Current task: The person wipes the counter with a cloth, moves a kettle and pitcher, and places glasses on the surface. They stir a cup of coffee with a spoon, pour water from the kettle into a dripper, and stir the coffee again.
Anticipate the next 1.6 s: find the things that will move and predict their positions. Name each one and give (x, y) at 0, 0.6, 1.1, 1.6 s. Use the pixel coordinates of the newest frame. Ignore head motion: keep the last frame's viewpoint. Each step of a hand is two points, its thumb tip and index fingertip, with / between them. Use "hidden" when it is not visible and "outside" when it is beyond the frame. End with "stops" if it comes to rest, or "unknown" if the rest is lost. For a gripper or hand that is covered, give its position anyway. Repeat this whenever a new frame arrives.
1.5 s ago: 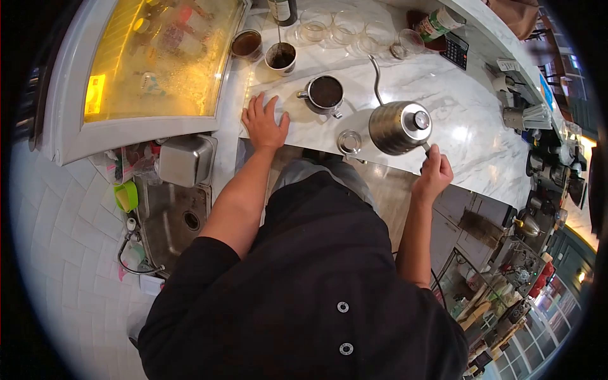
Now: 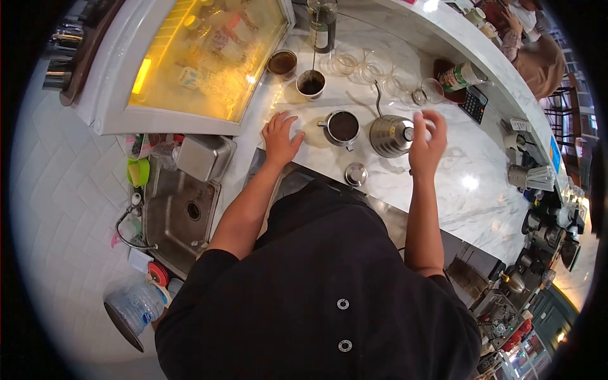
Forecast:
long metal bar spoon: (313, 59) (322, 60) (341, 72) (385, 89)
left hand: (302, 135)/(295, 116) (313, 109)/(298, 83) (317, 101)/(305, 77) (310, 112)/(298, 83)
right hand: (416, 115)/(420, 112) (308, 48)/(318, 47) (325, 61)/(328, 63) (417, 81)/(408, 81)

